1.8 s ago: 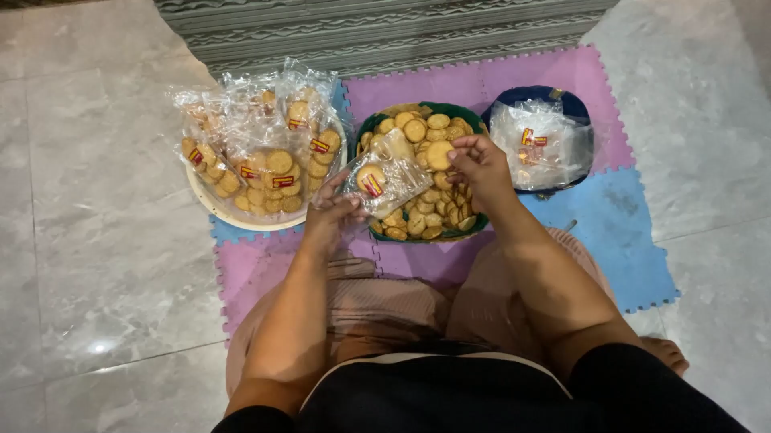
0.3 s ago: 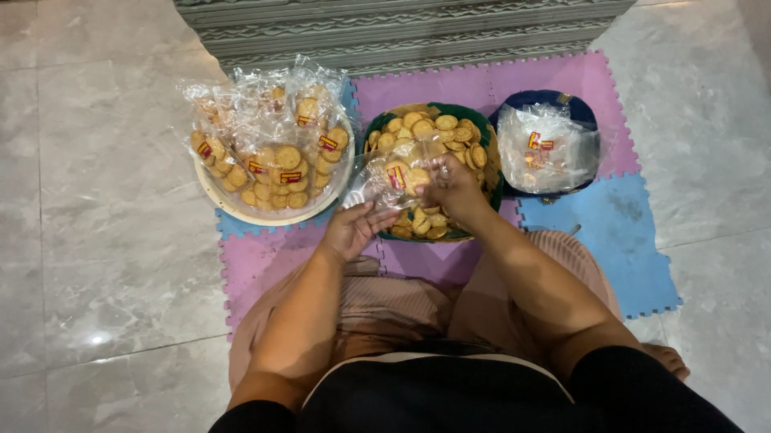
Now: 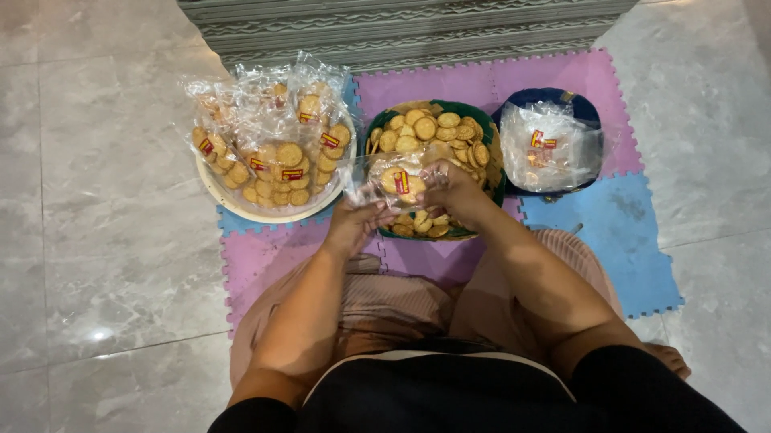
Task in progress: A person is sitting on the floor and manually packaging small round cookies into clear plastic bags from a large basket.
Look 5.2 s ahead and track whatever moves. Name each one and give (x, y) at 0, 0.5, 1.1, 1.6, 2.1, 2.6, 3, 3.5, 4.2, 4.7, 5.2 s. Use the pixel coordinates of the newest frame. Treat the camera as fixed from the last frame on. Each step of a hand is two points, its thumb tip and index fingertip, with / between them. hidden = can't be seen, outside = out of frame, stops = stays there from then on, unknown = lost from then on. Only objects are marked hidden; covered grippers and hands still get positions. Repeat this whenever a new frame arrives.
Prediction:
clear plastic cookie bag with red label: (395, 180) (398, 187) (401, 187) (414, 203) (402, 228) (410, 216) (412, 181) (374, 160) (373, 159) (368, 160) (367, 165)
small round cookie: (411, 188) (403, 197) (403, 197) (406, 216) (407, 251) (409, 252) (386, 212) (349, 195) (347, 195) (341, 195) (337, 198)
left hand: (378, 206)/(371, 189) (379, 200)/(376, 196) (382, 203)/(383, 195) (323, 176)/(393, 190) (406, 241)/(409, 234) (409, 249)/(413, 237) (372, 203)/(372, 203) (339, 177)/(343, 176) (338, 177)/(341, 173) (328, 176)/(336, 174) (326, 180)/(331, 180)
right hand: (417, 197)/(421, 173) (422, 199)/(421, 187) (421, 195)/(423, 191) (436, 209)/(432, 202) (417, 226)/(425, 215) (419, 201)/(423, 194) (440, 164)/(443, 159) (446, 148)/(446, 144) (402, 216)/(409, 207) (416, 203)/(417, 196) (454, 161)/(454, 154)

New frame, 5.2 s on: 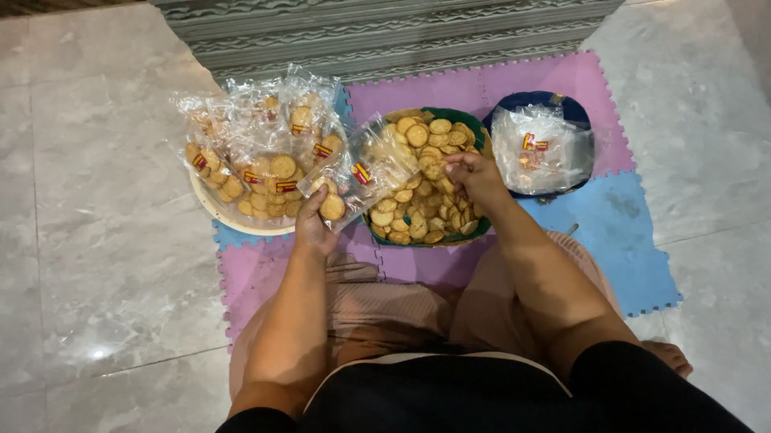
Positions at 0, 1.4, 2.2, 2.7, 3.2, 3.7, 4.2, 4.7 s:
clear plastic cookie bag with red label: (361, 173) (378, 191) (377, 193) (378, 192) (375, 188) (379, 191) (380, 195) (384, 198)
small round cookie: (333, 207) (342, 214) (343, 215) (345, 215) (343, 213) (347, 216) (345, 219) (352, 222)
small round cookie: hidden (439, 167) (440, 173) (438, 168) (439, 165) (438, 169) (434, 167) (414, 188)
left hand: (321, 190)/(326, 190) (340, 194)/(337, 190) (343, 195)/(339, 189) (344, 195)/(340, 190) (344, 194)/(335, 190) (345, 195)/(342, 188) (345, 198)/(340, 193) (350, 201)/(348, 198)
right hand: (447, 167)/(447, 160) (446, 162)/(445, 150) (450, 166)/(446, 155) (442, 158)/(454, 146) (445, 156)/(452, 150) (440, 161)/(447, 158) (433, 175)/(445, 153) (413, 185)/(419, 170)

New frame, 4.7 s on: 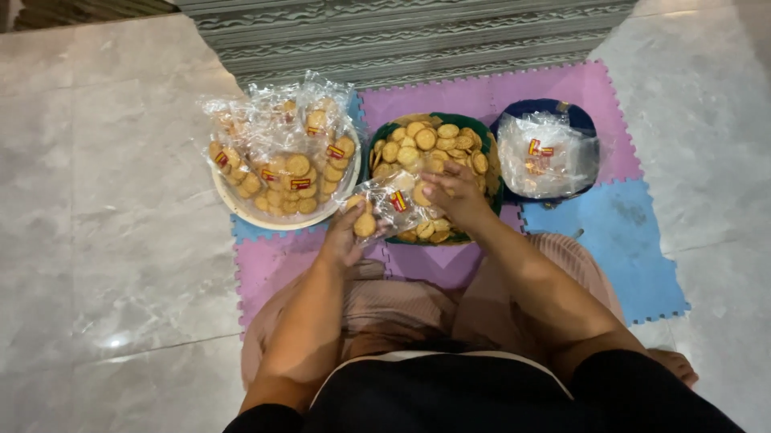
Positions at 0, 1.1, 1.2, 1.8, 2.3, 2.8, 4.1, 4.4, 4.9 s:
clear plastic cookie bag with red label: (395, 202) (407, 216) (407, 220) (406, 220) (401, 221) (385, 198) (368, 200) (368, 201) (375, 210)
small round cookie: (364, 225) (386, 241) (384, 244) (383, 243) (385, 249) (363, 234) (352, 236) (350, 237) (351, 242)
small round cookie: (424, 192) (400, 217) (400, 221) (390, 220) (384, 220) (362, 205) (348, 209) (347, 210) (352, 215)
left hand: (362, 205)/(360, 203) (390, 231)/(381, 223) (386, 224)/(382, 223) (368, 215)/(381, 225) (389, 231)/(379, 228) (360, 208)/(357, 212) (343, 217)/(340, 216) (344, 218)/(340, 217) (351, 220)/(345, 217)
right hand: (423, 190)/(429, 176) (419, 223)/(422, 214) (414, 225)/(420, 213) (411, 225)/(416, 215) (421, 228)/(411, 211) (436, 176)/(430, 167) (424, 224)/(410, 210) (429, 197)/(431, 186) (447, 176)/(455, 163)

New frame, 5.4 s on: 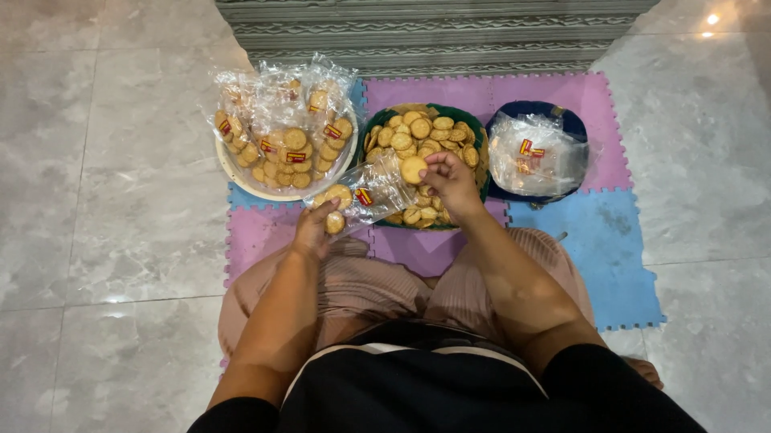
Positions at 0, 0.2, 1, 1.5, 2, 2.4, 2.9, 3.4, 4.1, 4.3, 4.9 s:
clear plastic cookie bag with red label: (361, 196) (363, 197) (367, 202) (374, 206) (374, 207) (375, 206) (375, 206) (372, 199) (359, 189) stops
small round cookie: (334, 223) (335, 223) (340, 225) (347, 225) (348, 227) (349, 226) (346, 229) (345, 224) (331, 220) stops
small round cookie: (340, 196) (341, 196) (348, 199) (357, 201) (359, 202) (359, 200) (359, 199) (354, 195) (337, 190) stops
small round cookie: (413, 170) (413, 172) (396, 196) (387, 212) (380, 213) (371, 214) (364, 217) (360, 211) (346, 204) (345, 201) (346, 208)
left hand: (338, 202)/(333, 198) (339, 202)/(333, 199) (343, 205)/(339, 202) (352, 208)/(348, 202) (357, 211)/(353, 203) (356, 210)/(351, 204) (355, 212)/(351, 208) (356, 206)/(351, 206) (334, 198)/(335, 196) stops
right hand: (420, 171)/(429, 159) (420, 174)/(425, 160) (400, 203)/(400, 177) (396, 215)/(389, 195) (394, 217)/(389, 195) (392, 214)/(388, 199) (407, 223)/(388, 204) (401, 201)/(400, 198) (432, 218)/(445, 202) (443, 209)/(449, 196) (440, 165)/(440, 157)

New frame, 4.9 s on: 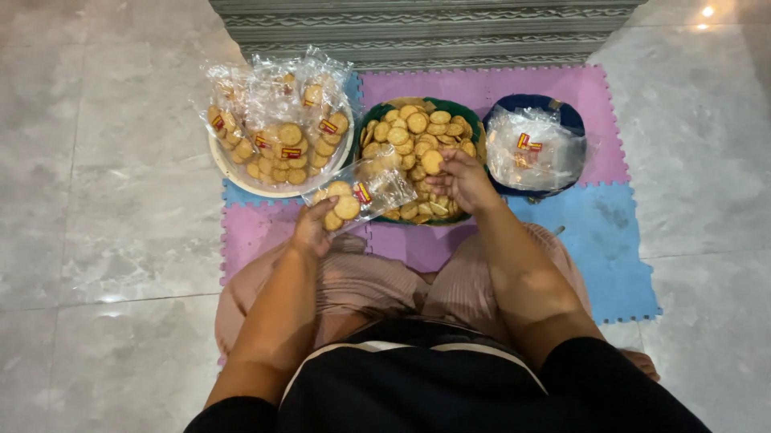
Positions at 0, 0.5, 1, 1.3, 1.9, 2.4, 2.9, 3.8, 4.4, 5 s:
clear plastic cookie bag with red label: (360, 192) (363, 195) (368, 200) (374, 207) (371, 203) (372, 201) (376, 203) (378, 204) (374, 197) (357, 184)
small round cookie: (333, 220) (336, 221) (341, 224) (340, 226) (339, 225) (342, 225) (344, 226) (349, 228) (349, 227) (338, 218)
small round cookie: (340, 191) (344, 192) (350, 195) (354, 201) (350, 198) (354, 196) (357, 197) hidden hidden hidden
small round cookie: (347, 207) (351, 208) (356, 212) (357, 217) (356, 215) (359, 214) (362, 215) (367, 217) (364, 212) (349, 202)
small round cookie: (432, 162) (414, 172) (409, 171) (406, 205) (412, 195) (416, 187) (410, 185) (379, 198) (369, 189) (350, 179)
left hand: (335, 200)/(334, 198) (339, 201)/(336, 199) (344, 205)/(340, 200) (348, 209)/(344, 202) (345, 207)/(343, 200) (347, 206)/(343, 201) (350, 208)/(347, 203) (360, 212)/(355, 204) (358, 206)/(353, 202) (338, 197)/(335, 195)
right hand: (441, 162)/(441, 155) (422, 171)/(423, 158) (417, 172)/(423, 159) (414, 203)/(409, 192) (418, 197)/(423, 180) (419, 182)/(417, 171) (420, 186)/(415, 172) (395, 208)/(385, 182) (414, 177)/(409, 161) (459, 188)/(462, 195)

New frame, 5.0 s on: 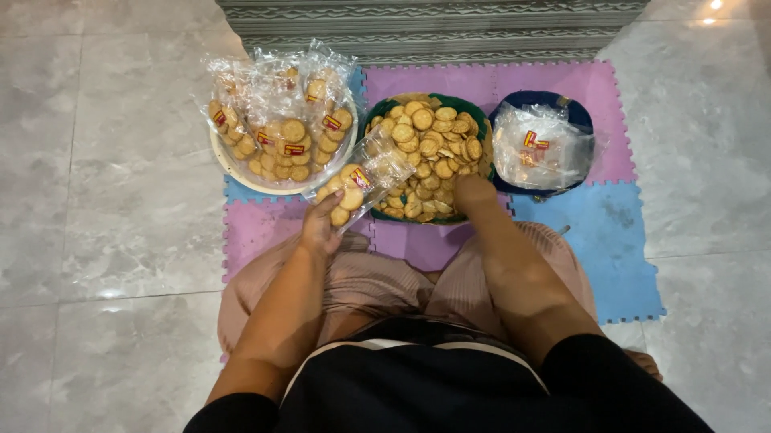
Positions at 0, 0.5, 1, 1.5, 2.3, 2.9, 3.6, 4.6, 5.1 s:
clear plastic cookie bag with red label: (360, 180) (361, 180) (369, 185) (371, 189) (379, 197) (377, 195) (379, 197) (375, 195) (381, 199)
small round cookie: (352, 198) (354, 198) (359, 203) (362, 205) (365, 211) (365, 210) (367, 211) (363, 210) (370, 214)
small round cookie: (353, 176) (355, 175) (363, 180) (367, 184) (374, 190) (373, 189) (374, 190) (370, 188) (378, 192)
small round cookie: hidden hidden (434, 166) (424, 169) (415, 192) (429, 184) (432, 175) (410, 188) (406, 201)
left hand: (341, 194)/(337, 192) (344, 194)/(340, 193) (349, 197)/(344, 195) (353, 198)/(348, 198) (357, 206)/(350, 201) (357, 205)/(350, 197) (356, 205)/(351, 200) (354, 204)/(349, 198) (365, 208)/(358, 198)
right hand: (461, 187)/(464, 194) (463, 192)/(465, 196) (445, 168)/(446, 150) (431, 171)/(439, 158) (425, 186)/(415, 175) (443, 186)/(437, 171) (439, 182)/(442, 154) (423, 183)/(417, 169) (404, 207)/(400, 184)

